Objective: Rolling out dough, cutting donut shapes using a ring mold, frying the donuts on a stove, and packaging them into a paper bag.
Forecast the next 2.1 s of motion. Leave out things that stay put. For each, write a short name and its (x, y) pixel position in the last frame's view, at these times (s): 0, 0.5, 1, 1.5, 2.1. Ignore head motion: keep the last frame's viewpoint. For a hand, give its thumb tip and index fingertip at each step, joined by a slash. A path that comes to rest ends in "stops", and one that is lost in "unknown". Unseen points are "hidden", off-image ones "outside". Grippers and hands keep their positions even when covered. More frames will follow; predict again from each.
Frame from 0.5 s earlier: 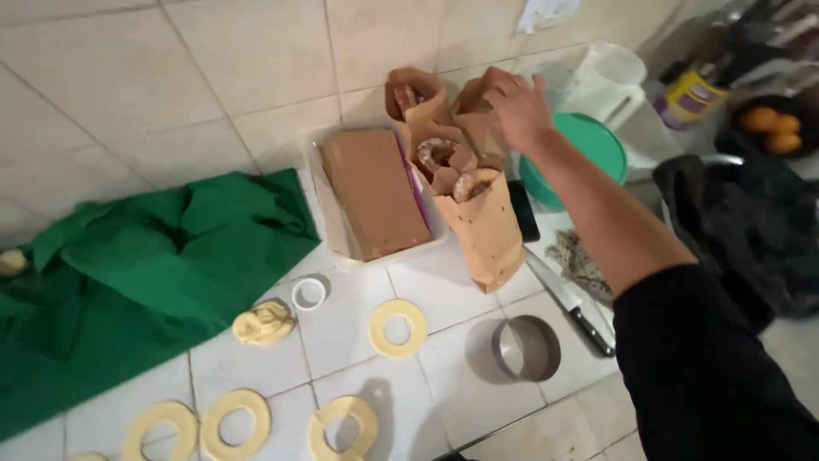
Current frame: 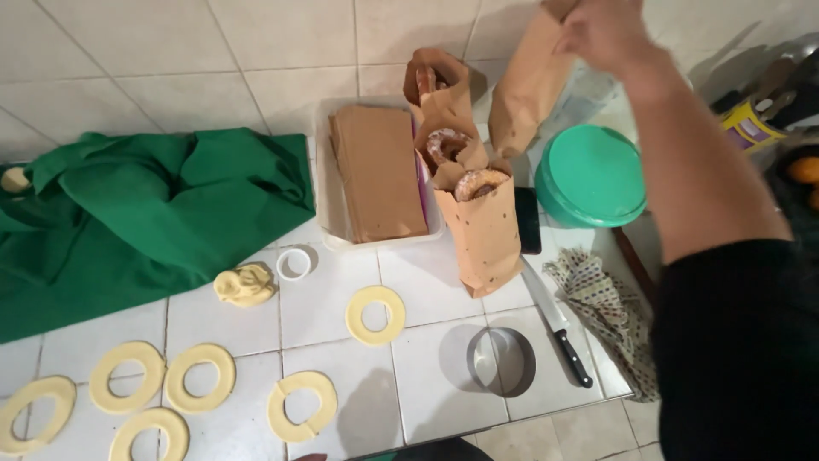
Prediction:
brown paper bag with donuts: (531, 79) (444, 190) outside outside outside
right hand: (562, 52)/(572, 46) (478, 135)/(492, 129) outside outside outside

